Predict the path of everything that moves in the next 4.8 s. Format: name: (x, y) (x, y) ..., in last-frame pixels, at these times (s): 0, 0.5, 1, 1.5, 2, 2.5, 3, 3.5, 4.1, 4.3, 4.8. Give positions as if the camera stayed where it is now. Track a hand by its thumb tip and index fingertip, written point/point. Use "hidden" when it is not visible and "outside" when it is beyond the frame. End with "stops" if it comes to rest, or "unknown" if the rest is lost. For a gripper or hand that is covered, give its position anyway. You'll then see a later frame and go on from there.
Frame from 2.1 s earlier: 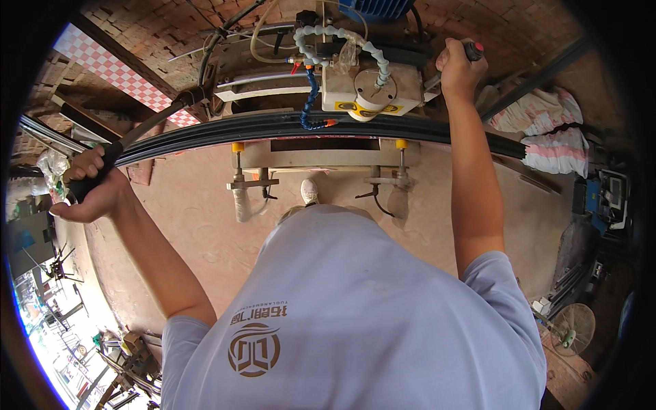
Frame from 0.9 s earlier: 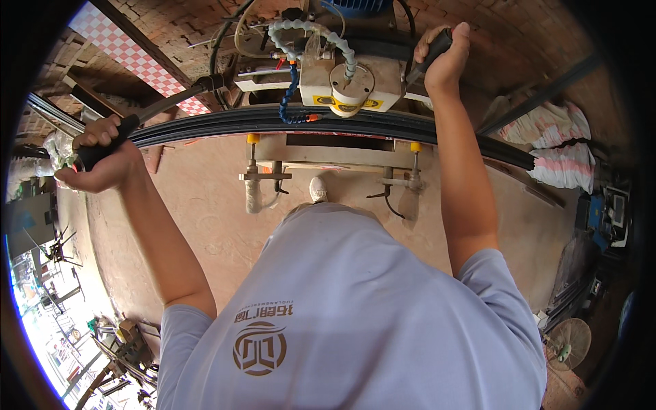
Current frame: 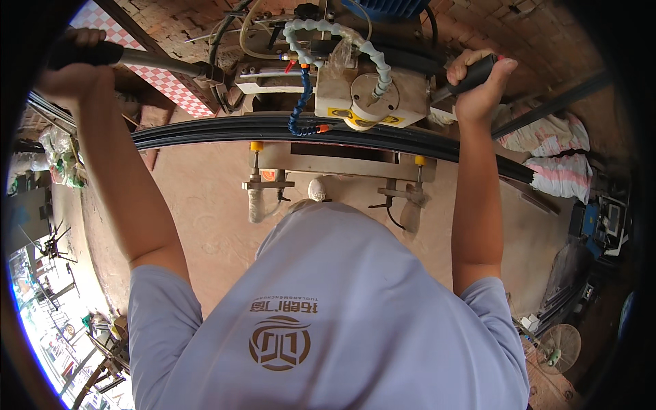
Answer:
long black aluminium profile: (330, 129) (330, 129) (330, 129) (330, 129) (330, 129) (330, 129) (330, 129) (330, 129) (335, 142) (334, 146) (334, 148)
long machine lever with black grip: (90, 53) (97, 24) stops
right hand: (517, 68)/(467, 64) (421, 209)/(425, 210) (396, 271)/(397, 277) (395, 309)/(393, 316) (372, 306)/(373, 314) (373, 314)/(374, 320) (418, 256)/(418, 263) (452, 182)/(446, 183) (469, 162)/(455, 163) (470, 164)/(457, 160) (469, 172)/(457, 168)

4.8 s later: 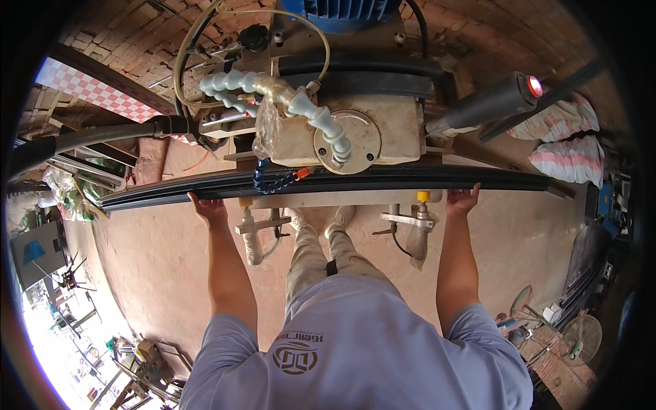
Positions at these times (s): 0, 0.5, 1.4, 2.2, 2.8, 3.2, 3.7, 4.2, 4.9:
long black aluminium profile: (326, 181) (319, 198) (279, 274) (330, 337) (374, 356) (378, 359) (384, 361) (383, 363) (320, 359)
left hand: (188, 194)/(199, 186) (178, 217)/(187, 204) (130, 262)/(141, 246) (91, 366)/(82, 332) unknown
right hand: (479, 183)/(466, 178) (488, 196)/(476, 187) (465, 263)/(449, 247) (419, 283)/(400, 269) (407, 287)/(388, 273) (403, 285)/(383, 273) (404, 285)/(384, 274) (404, 284)/(386, 273) (427, 290)/(411, 277)

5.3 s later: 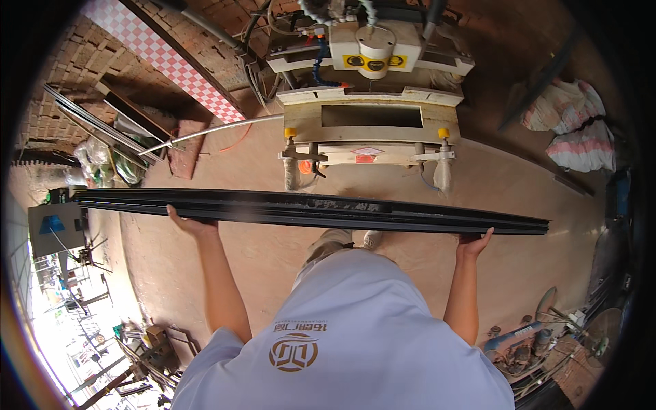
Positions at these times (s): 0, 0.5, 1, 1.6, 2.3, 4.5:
long black aluminium profile: (338, 212) (367, 189) (354, 185) (331, 154) (338, 128) (338, 128)
left hand: (168, 207)/(182, 191) (217, 188)/(231, 180) (223, 182)/(237, 177) (243, 176)/(250, 188) (275, 284)/(276, 287) (202, 293)/(202, 292)
right hand: (493, 229)/(478, 217) (504, 187)/(490, 182) (496, 179)/(484, 177) (435, 151)/(433, 152) (317, 194)/(320, 189) (301, 168)/(306, 166)

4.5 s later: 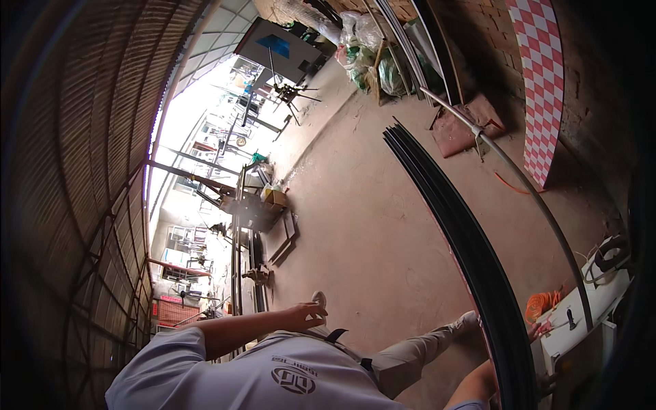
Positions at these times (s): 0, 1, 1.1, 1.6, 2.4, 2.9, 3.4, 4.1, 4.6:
red air blow gun with orange coiled hose: (537, 330) (439, 346) (446, 373) hidden outside outside hidden hidden hidden
left hand: (323, 324)/(326, 316) (328, 274)/(329, 273) (323, 276)/(323, 275) (352, 300)/(354, 297) (355, 349)/(357, 345) (349, 357)/(350, 352) (351, 351)/(352, 349) unknown
right hand: (524, 307)/(529, 308) (431, 347)/(443, 344) (437, 373)/(454, 371) unknown

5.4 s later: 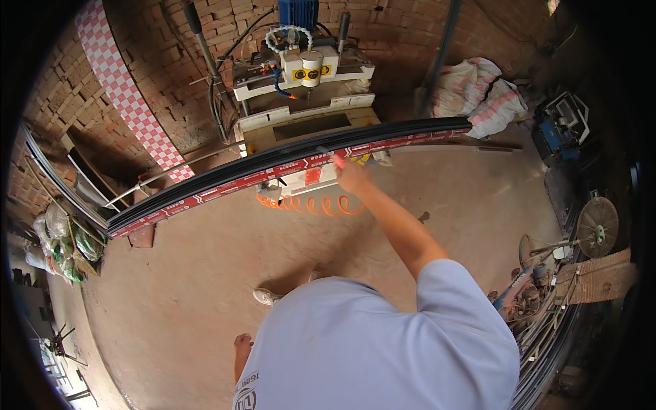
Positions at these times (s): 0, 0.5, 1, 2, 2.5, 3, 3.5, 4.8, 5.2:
red air blow gun with orange coiled hose: (339, 161) (314, 160) (290, 163) (204, 187) (166, 201) (137, 216) (163, 227) (407, 147) (429, 147)
left hand: (248, 335)/(247, 335) (251, 338)/(251, 339) (253, 341)/(252, 343) (249, 365)/(249, 366) (213, 359)/(214, 360) (220, 378)/(222, 380) (231, 370)/(233, 369) (213, 313)/(213, 315) (205, 310)/(205, 311)
right hand: (343, 163)/(352, 163) (312, 164)/(318, 163) (288, 163)/(294, 171) (198, 197)/(206, 203) (160, 208)/(172, 217) (135, 220)/(146, 230) (159, 230)/(169, 227) (400, 149)/(406, 158) (424, 146)/(431, 154)

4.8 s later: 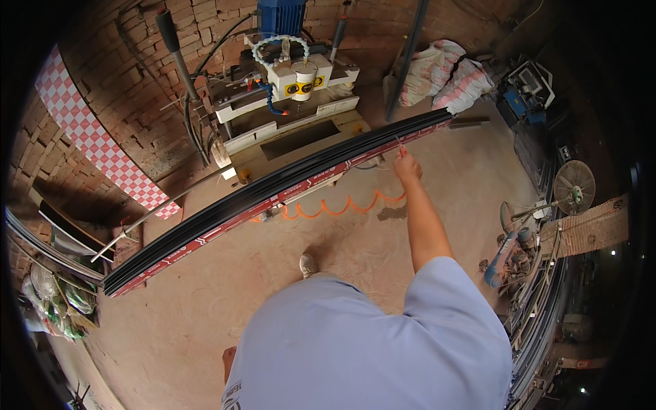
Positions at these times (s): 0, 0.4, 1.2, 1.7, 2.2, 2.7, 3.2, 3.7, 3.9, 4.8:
red air blow gun with orange coiled hose: (403, 152) (421, 146) (425, 142) (448, 130) (451, 141) (342, 179) (316, 167) (323, 161) (313, 169) (344, 179)
left hand: (234, 346)/(234, 347) (229, 347)/(228, 347) (239, 336)/(236, 337) (238, 338)/(234, 337) (241, 333)/(237, 333) (248, 326)/(245, 327) (249, 332)/(247, 333) (236, 323)/(235, 323) (221, 319)/(221, 319) (210, 321)/(210, 323)
right hand: (397, 154)/(402, 161) (416, 147)/(422, 153) (423, 140)/(427, 147) (444, 129)/(448, 136) (444, 138)/(447, 146) (344, 181)/(351, 181) (324, 174)/(326, 172) (329, 169)/(332, 172) (310, 176)/(320, 188) (335, 183)/(339, 190)

